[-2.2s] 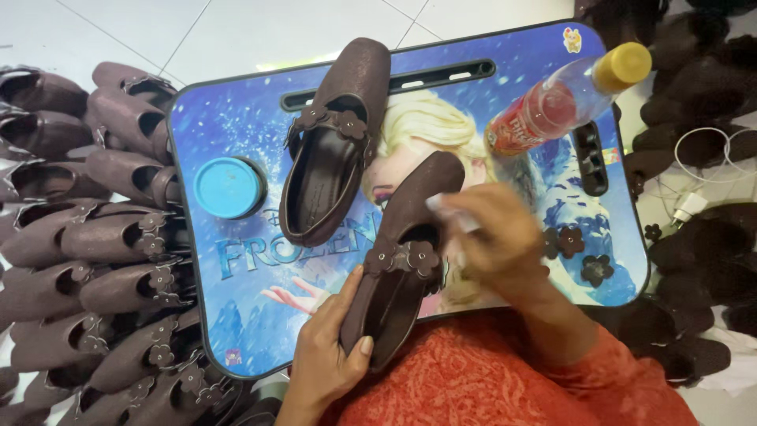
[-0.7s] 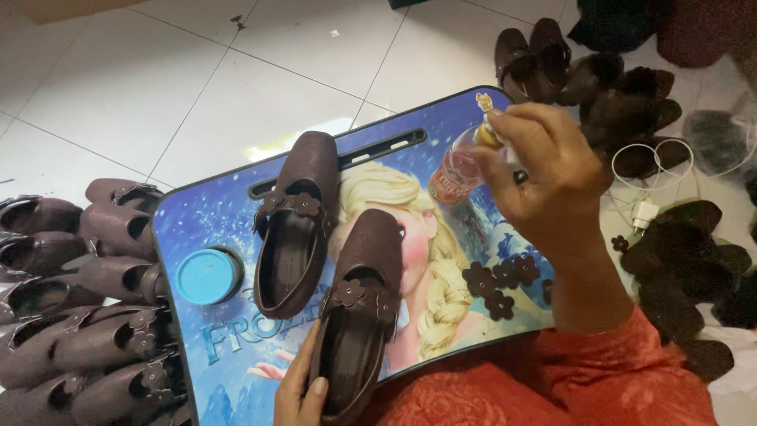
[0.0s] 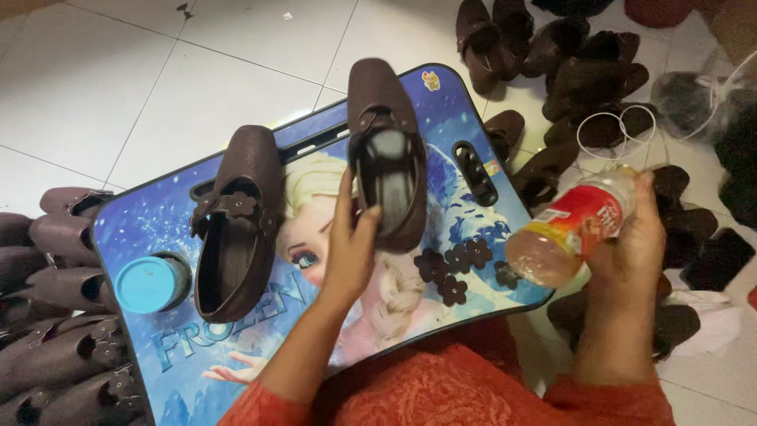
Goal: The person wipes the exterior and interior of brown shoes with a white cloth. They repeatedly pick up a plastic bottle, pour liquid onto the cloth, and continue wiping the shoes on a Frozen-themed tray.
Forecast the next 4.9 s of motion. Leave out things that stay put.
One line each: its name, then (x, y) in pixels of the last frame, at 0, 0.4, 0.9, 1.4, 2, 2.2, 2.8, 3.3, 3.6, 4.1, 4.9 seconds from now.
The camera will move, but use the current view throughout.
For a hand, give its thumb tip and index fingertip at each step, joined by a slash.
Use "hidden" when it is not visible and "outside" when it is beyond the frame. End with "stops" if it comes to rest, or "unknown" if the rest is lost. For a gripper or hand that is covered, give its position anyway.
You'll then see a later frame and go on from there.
brown shoe with flower strap: (386, 154) (409, 105) stops
brown shoe with flower strap: (239, 222) (239, 222) (243, 214) (291, 284) (292, 310) (277, 341) (295, 339) (291, 340) (305, 270) (287, 276) (298, 268)
plastic bottle with yellow cap: (575, 227) (556, 216) (353, 198) (373, 177) (347, 188) stops
small white cloth: hidden hidden (398, 187) (426, 170) (329, 269) (296, 253) (213, 287) (230, 251) (292, 224) (332, 311) (361, 354)
left hand: (374, 213)/(351, 171) (404, 181)/(369, 147) (253, 308)/(230, 298) (249, 276)/(232, 263) (258, 255)/(243, 212) (255, 300)/(234, 249) (269, 286)/(245, 225) (269, 281)/(241, 225) (284, 202)/(259, 169) (246, 304)/(216, 287) (369, 368)/(260, 325)
right hand: (650, 180)/(620, 174) (642, 187)/(624, 172) (372, 201)/(394, 165) (433, 159)/(428, 140) (345, 264)/(331, 248) (309, 254)/(291, 239) (232, 283)/(212, 274) (239, 251)/(223, 242) (305, 223)/(298, 217) (344, 315)/(332, 307) (330, 350)/(328, 351)

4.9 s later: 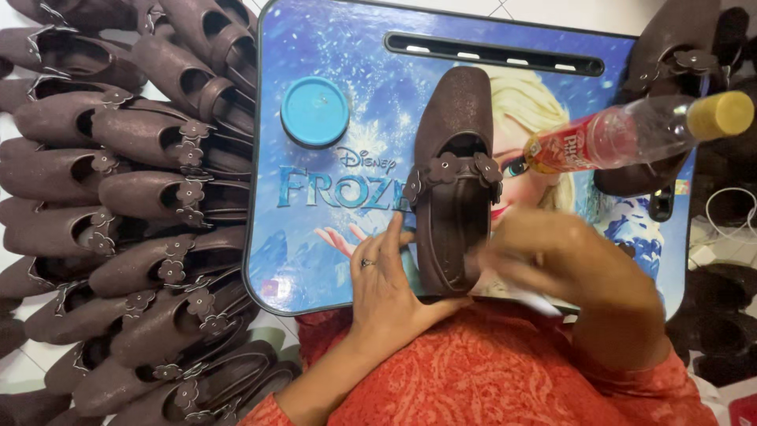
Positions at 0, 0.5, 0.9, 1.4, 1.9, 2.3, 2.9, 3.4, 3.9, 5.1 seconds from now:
brown shoe with flower strap: (454, 180) (454, 179) (454, 179) (454, 179) (447, 184) (447, 184) (433, 187) (445, 174) (411, 180) (414, 179)
plastic bottle with yellow cap: (627, 135) (627, 135) (627, 135) (627, 135) (627, 135) (627, 135) (627, 135) (622, 133) (625, 148) (658, 127)
small white cloth: (520, 296) (438, 231) (444, 233) (453, 237) (475, 190) (510, 192) (720, 180) (707, 118) (722, 141) (696, 143)
left hand: (462, 306)/(390, 214) (449, 294)/(418, 232) (422, 257)/(420, 249) (342, 237)/(334, 233) (473, 289)/(464, 257) (465, 288)/(458, 263) (405, 282)/(403, 245) (469, 267)/(461, 241) (402, 245)/(384, 211) (422, 205)/(411, 187)
right hand: (481, 276)/(479, 276) (450, 242)/(447, 230) (445, 236)/(445, 225) (460, 237)/(458, 224) (476, 204)/(477, 190) (509, 205)/(517, 182) (720, 175)/(754, 152) (694, 131)/(716, 112) outside (656, 175)/(661, 160)

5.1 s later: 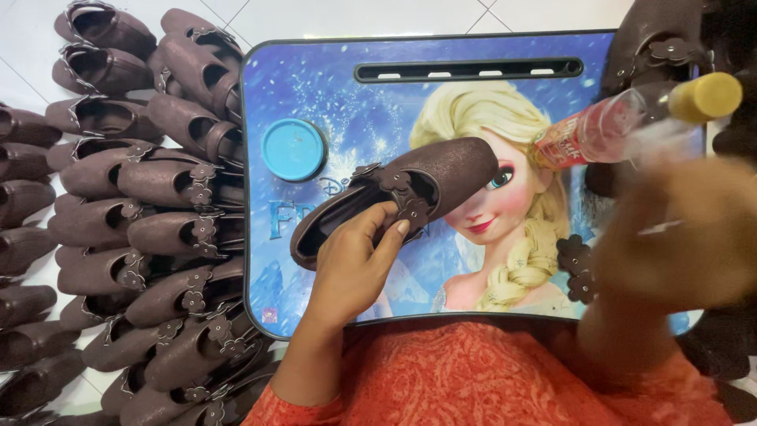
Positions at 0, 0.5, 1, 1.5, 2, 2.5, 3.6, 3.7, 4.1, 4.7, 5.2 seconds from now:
brown shoe with flower strap: (396, 199) (396, 199) (395, 201) (395, 200) (436, 176) (420, 176) (397, 163) (397, 161) (400, 172) (403, 190) (403, 216)
small white cloth: (662, 142) (438, 195) (424, 215) (462, 218) (462, 199) (421, 197) (434, 258) (409, 252) (447, 254) (418, 232) (483, 206)
left hand: (404, 225)/(396, 207) (401, 223)/(394, 209) (397, 220)/(391, 202) (419, 246)/(393, 218) (404, 203)/(414, 207) (391, 196)/(397, 188) (370, 208)/(383, 225) (368, 204)/(384, 216) (338, 203)/(375, 183) (332, 221)/(381, 202) (453, 320)/(423, 285)
right hand: (627, 178)/(627, 163) (450, 209)/(436, 192) (444, 235)/(425, 211) (469, 223)/(461, 202) (468, 211)/(470, 196) (439, 214)/(423, 197) (453, 268)/(434, 252) (435, 276)/(413, 254) (455, 268)/(446, 257) (435, 253)/(418, 236) (494, 204)/(487, 180)

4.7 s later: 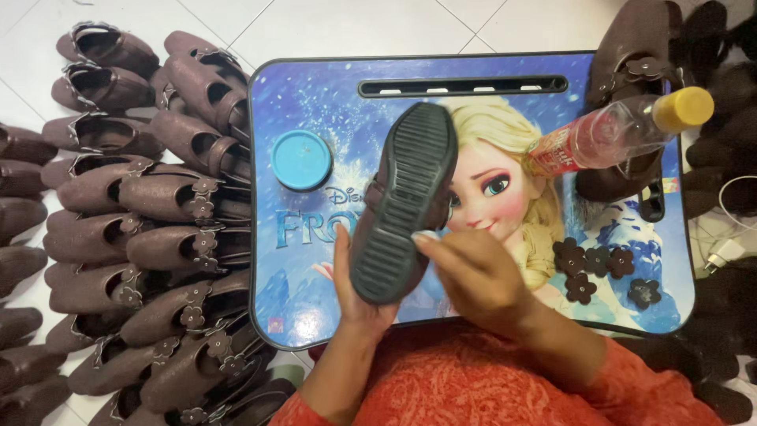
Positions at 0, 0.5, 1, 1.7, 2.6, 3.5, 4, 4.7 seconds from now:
brown shoe with flower strap: (405, 201) (409, 223) (414, 232) (413, 227) (453, 231) (459, 233) (447, 239) (406, 180)
small white cloth: (423, 238) (483, 213) (459, 190) (401, 272) (457, 286) (488, 193) (486, 143) (513, 318)
left hand: (336, 232)/(382, 213) (460, 323)/(429, 291) (359, 255)/(360, 240) (453, 349)/(359, 249) (436, 328)/(427, 264) (432, 324)/(447, 282) (434, 338)/(445, 280) (393, 269)/(352, 206)
right hand: (440, 258)/(425, 241) (493, 211)/(486, 188) (471, 192)/(464, 175) (419, 291)/(400, 270) (471, 313)/(448, 295) (503, 208)/(488, 189) (503, 174)/(491, 135) (524, 303)/(514, 306)

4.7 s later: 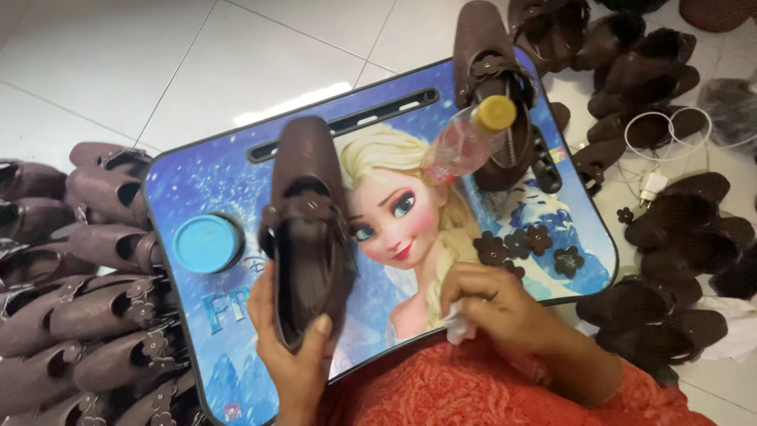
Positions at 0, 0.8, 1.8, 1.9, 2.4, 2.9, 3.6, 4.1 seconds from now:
brown shoe with flower strap: (307, 231) (273, 145) stops
small white cloth: (458, 324) (546, 207) (431, 279) (425, 282) (425, 297) (413, 262) (417, 294) (416, 293)
left hand: (327, 317)/(270, 268) (341, 245)/(289, 222) (420, 288)/(414, 268) (415, 286)/(409, 267) (411, 286)/(410, 264) (415, 290)/(404, 256) (409, 285)/(397, 258) (407, 279)/(393, 256)
right hand: (464, 306)/(456, 312) (539, 185)/(532, 175) (441, 279)/(433, 264) (441, 282)/(431, 268) (436, 301)/(430, 295) (433, 297)/(416, 274) (434, 296)/(431, 284) (432, 310)/(427, 295)

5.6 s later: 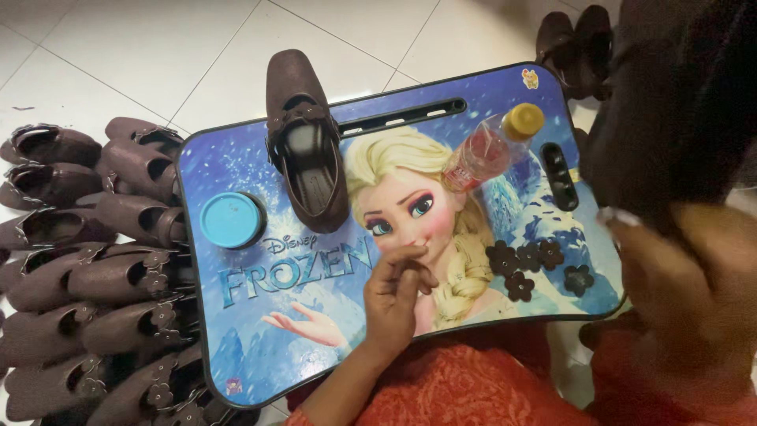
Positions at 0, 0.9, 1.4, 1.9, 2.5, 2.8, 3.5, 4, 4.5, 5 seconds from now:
brown shoe with flower strap: (674, 106) (360, 286) (359, 283) (361, 284) (369, 282) (361, 273) (330, 253) (393, 240) (407, 240) (423, 226)
plastic bottle with yellow cap: (491, 150) (491, 150) (491, 150) (491, 150) (498, 150) (546, 149) (544, 128) (553, 112) stops
small white cloth: (617, 218) (496, 241) (507, 254) (579, 165) (546, 122) (624, 135) (616, 103) (621, 69) (429, 177) (459, 187)
left hand: (416, 267)/(423, 248) (323, 304)/(349, 257) (315, 291)/(348, 259) (309, 293)/(350, 265) (316, 277)/(359, 230) (298, 251)/(351, 210) (313, 301)/(292, 189) (385, 293)/(376, 171) (408, 296)/(400, 173) (428, 281)/(419, 167)
right hand: (611, 232)/(619, 214) (516, 235)/(506, 227) (530, 252)/(520, 249) (572, 169)/(573, 148) (518, 130)/(539, 109) (634, 118)/(632, 118) (576, 99)/(598, 87) (606, 99)/(614, 78) (451, 195)/(436, 179) (482, 189)/(462, 185)

